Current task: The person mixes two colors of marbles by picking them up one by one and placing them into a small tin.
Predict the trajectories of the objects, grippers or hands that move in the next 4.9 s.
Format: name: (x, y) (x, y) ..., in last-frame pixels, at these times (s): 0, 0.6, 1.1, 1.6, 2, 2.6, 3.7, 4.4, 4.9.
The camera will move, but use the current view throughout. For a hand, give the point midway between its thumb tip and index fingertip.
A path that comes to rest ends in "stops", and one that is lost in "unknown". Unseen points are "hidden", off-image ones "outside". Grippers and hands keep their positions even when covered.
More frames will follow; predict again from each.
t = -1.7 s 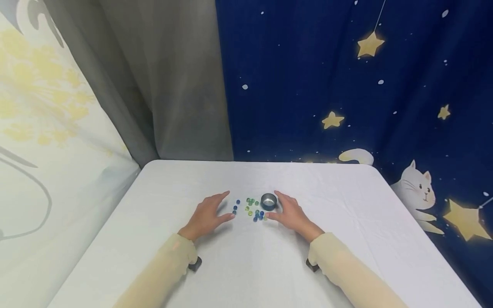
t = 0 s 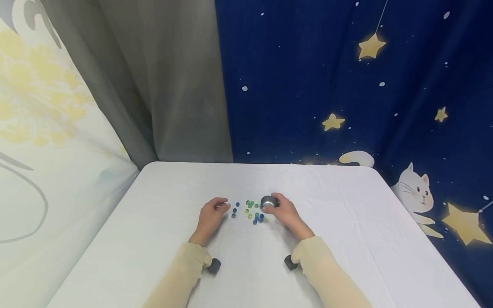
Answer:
teal-blue glass marble: (233, 216) (233, 216) (233, 216) (232, 213) (232, 214) (232, 216) (234, 209) (241, 207) (244, 205)
left hand: (223, 203) (228, 208) (229, 210) (229, 211) (228, 212) (227, 214) (229, 208) (237, 206) (239, 204)

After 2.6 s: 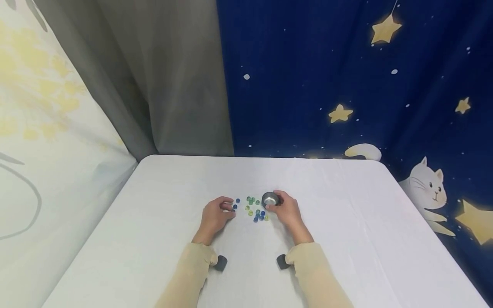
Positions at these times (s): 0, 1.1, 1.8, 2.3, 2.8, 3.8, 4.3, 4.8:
teal-blue glass marble: (233, 210) (236, 203) (243, 201) (246, 199) (251, 198) (261, 195) (266, 195) (270, 194)
left hand: (228, 208) (230, 202) (238, 200) (241, 198) (245, 196) (256, 193) (260, 192) (264, 192)

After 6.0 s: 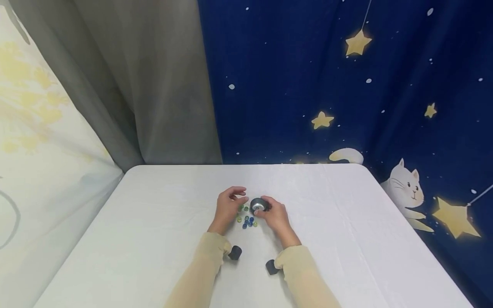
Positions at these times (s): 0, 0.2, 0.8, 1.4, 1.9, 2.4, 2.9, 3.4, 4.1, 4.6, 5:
dark blue glass marble: hidden hidden hidden (224, 213) (224, 213) (224, 213) (224, 213) (223, 212) (226, 204) (229, 200) (236, 197)
left hand: (242, 194) (238, 193) (230, 193) (224, 201) (218, 209) (220, 214) (219, 215) (219, 215) (222, 206) (224, 202) (232, 198)

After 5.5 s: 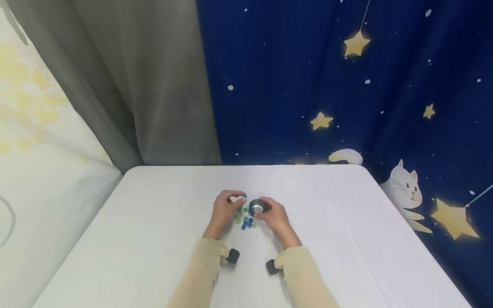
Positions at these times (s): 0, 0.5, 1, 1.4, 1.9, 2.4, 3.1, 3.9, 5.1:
dark blue glass marble: (244, 197) (249, 197) (253, 197) (256, 208) hidden hidden hidden hidden hidden
left hand: (240, 197) (244, 196) (249, 198) (248, 198) (238, 195) (226, 198) (223, 205) (221, 210) (225, 204)

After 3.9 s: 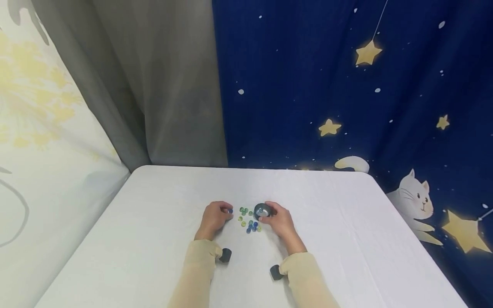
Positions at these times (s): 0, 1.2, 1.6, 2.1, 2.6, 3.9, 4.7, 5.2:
dark blue glass marble: (230, 210) (236, 204) (240, 201) (249, 201) (251, 201) (257, 202) hidden hidden
left hand: (227, 212) (231, 206) (236, 203) (244, 202) (246, 201) (253, 202) (249, 202) (236, 198)

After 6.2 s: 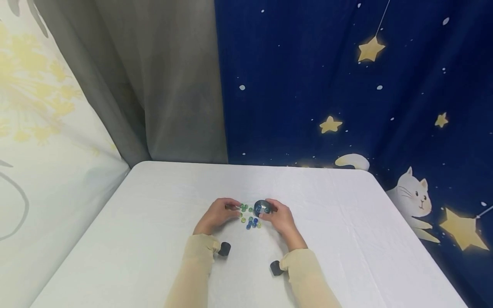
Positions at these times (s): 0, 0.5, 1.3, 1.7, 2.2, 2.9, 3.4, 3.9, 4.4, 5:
yellow-green glass marble: (240, 214) (240, 214) (241, 213) (240, 210) (242, 202) (250, 200) (254, 201) (257, 201) (261, 207) (261, 207)
left hand: (236, 210) (235, 214) (236, 215) (236, 212) (238, 203) (246, 200) (251, 200) (253, 201) (253, 200) (248, 200)

